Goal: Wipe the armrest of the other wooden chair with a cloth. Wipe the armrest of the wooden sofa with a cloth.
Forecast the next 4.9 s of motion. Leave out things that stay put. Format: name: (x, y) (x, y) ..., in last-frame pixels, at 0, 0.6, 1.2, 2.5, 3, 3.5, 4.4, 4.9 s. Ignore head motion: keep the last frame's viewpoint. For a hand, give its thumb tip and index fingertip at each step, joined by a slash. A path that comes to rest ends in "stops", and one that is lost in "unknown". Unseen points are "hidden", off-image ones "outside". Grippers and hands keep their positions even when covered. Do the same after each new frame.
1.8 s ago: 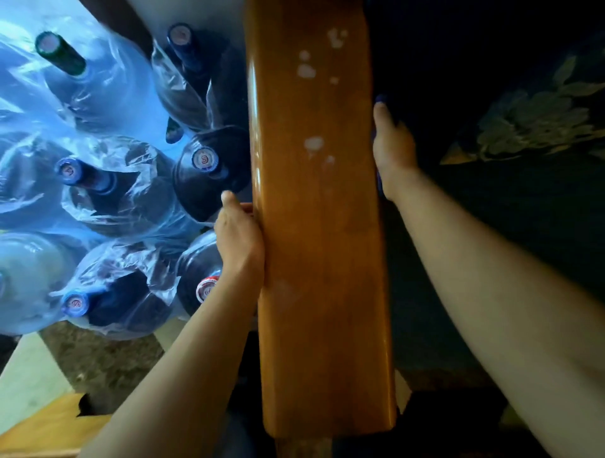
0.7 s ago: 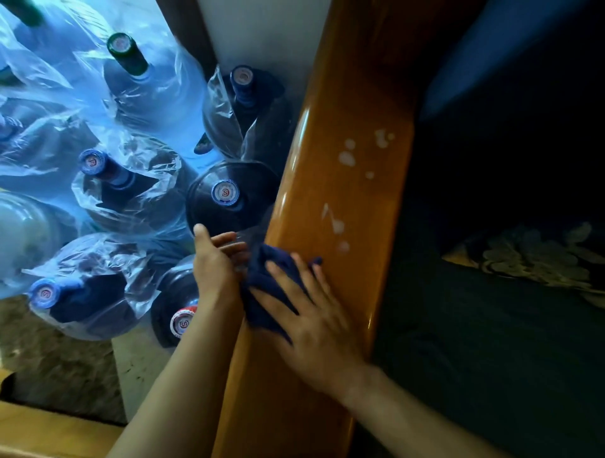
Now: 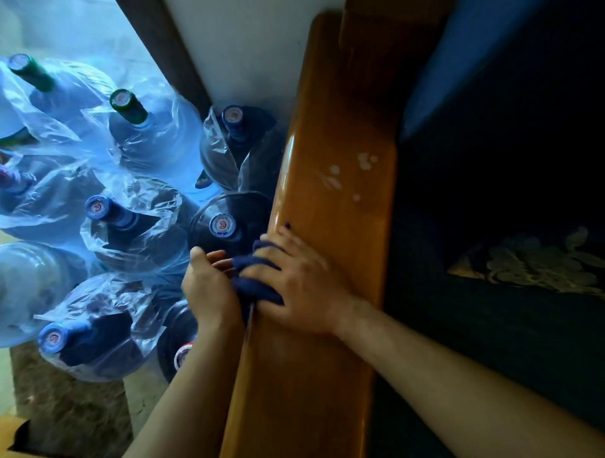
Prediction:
dark blue cloth: (257, 276) (300, 134) (309, 117) hidden outside outside outside hidden
left hand: (200, 246)/(231, 254) (256, 156)/(275, 178) (260, 144)/(282, 172) (216, 344)/(256, 355) outside outside outside outside
right hand: (264, 297)/(254, 265) (298, 172)/(298, 138) (299, 136)/(317, 108) (253, 240)/(267, 218) outside outside outside unknown

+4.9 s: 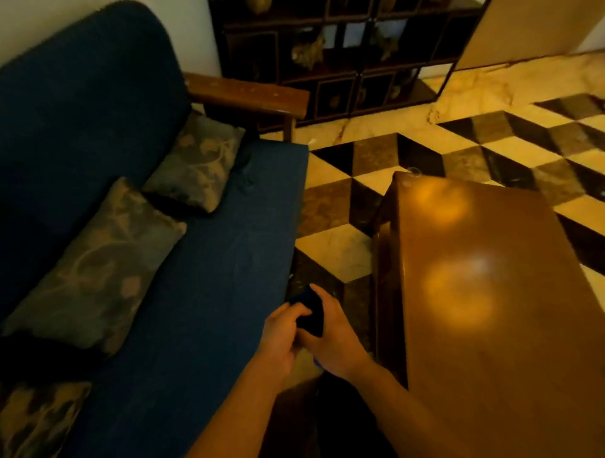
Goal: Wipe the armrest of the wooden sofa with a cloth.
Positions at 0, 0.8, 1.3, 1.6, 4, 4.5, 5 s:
dark blue cloth: (308, 312) (313, 142) (305, 102) (305, 88) (263, 91) (229, 82) (248, 100)
left hand: (309, 315)/(312, 306) (302, 131)/(307, 143) (284, 102)/(292, 111) (286, 92)/(292, 99) unknown
right hand: (292, 330)/(311, 286) (304, 144)/(309, 132) (299, 98)/(305, 98) (300, 84)/(306, 89) (259, 90)/(265, 91) (230, 83)/(230, 86) (243, 108)/(240, 101)

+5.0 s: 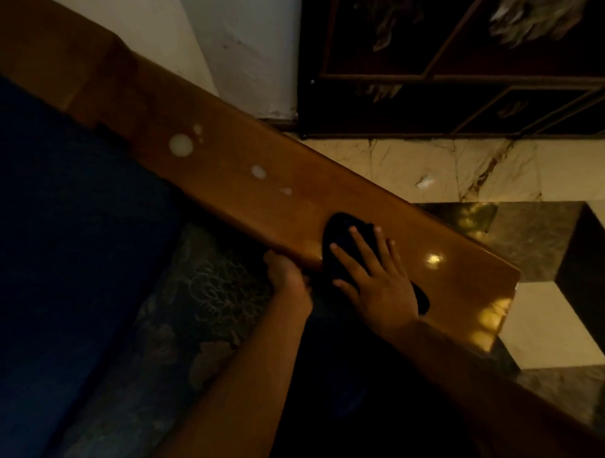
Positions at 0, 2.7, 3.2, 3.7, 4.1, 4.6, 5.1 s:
dark blue cloth: (354, 250) (186, 106) (180, 104) (237, 137) (199, 123) (250, 177) (470, 278)
right hand: (335, 277)/(334, 241) (155, 90)/(134, 71) (164, 120)/(155, 94) (185, 180)/(170, 164) (178, 152)/(176, 123) (221, 193)/(230, 159) (443, 269)/(462, 249)

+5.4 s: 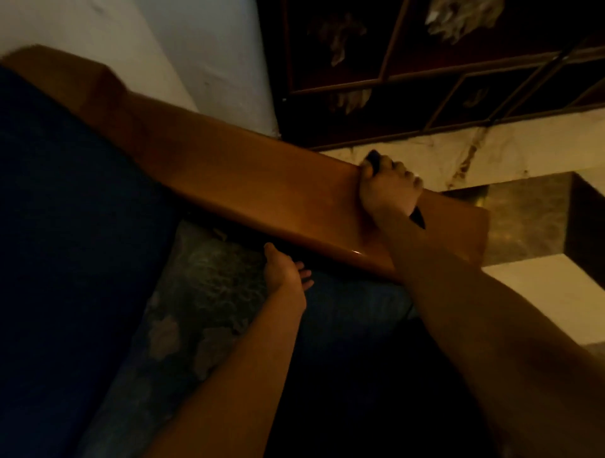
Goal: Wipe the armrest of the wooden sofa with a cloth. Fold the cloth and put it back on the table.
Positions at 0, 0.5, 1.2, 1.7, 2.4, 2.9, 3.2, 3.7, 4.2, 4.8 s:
dark blue cloth: (380, 168) (315, 219) (484, 241) outside outside outside outside outside hidden outside
left hand: (270, 245)/(292, 257) (262, 227)/(282, 233) (411, 292)/(427, 307) outside/(604, 242) outside outside outside outside unknown
right hand: (370, 169)/(384, 168) (313, 248)/(309, 218) (498, 204)/(477, 218) outside/(596, 229) outside outside unknown

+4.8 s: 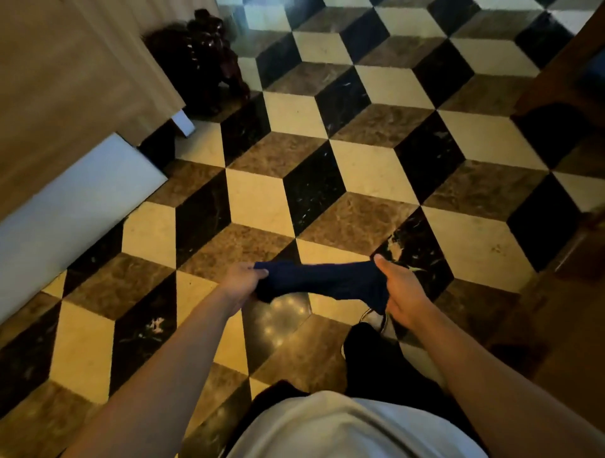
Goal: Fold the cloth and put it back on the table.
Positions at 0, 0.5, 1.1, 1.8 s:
dark blue cloth: (323, 281) (476, 161) outside outside
left hand: (266, 275)/(271, 275) (436, 128)/(436, 117) outside outside
right hand: (371, 258)/(362, 265) (551, 172)/(553, 157) outside outside

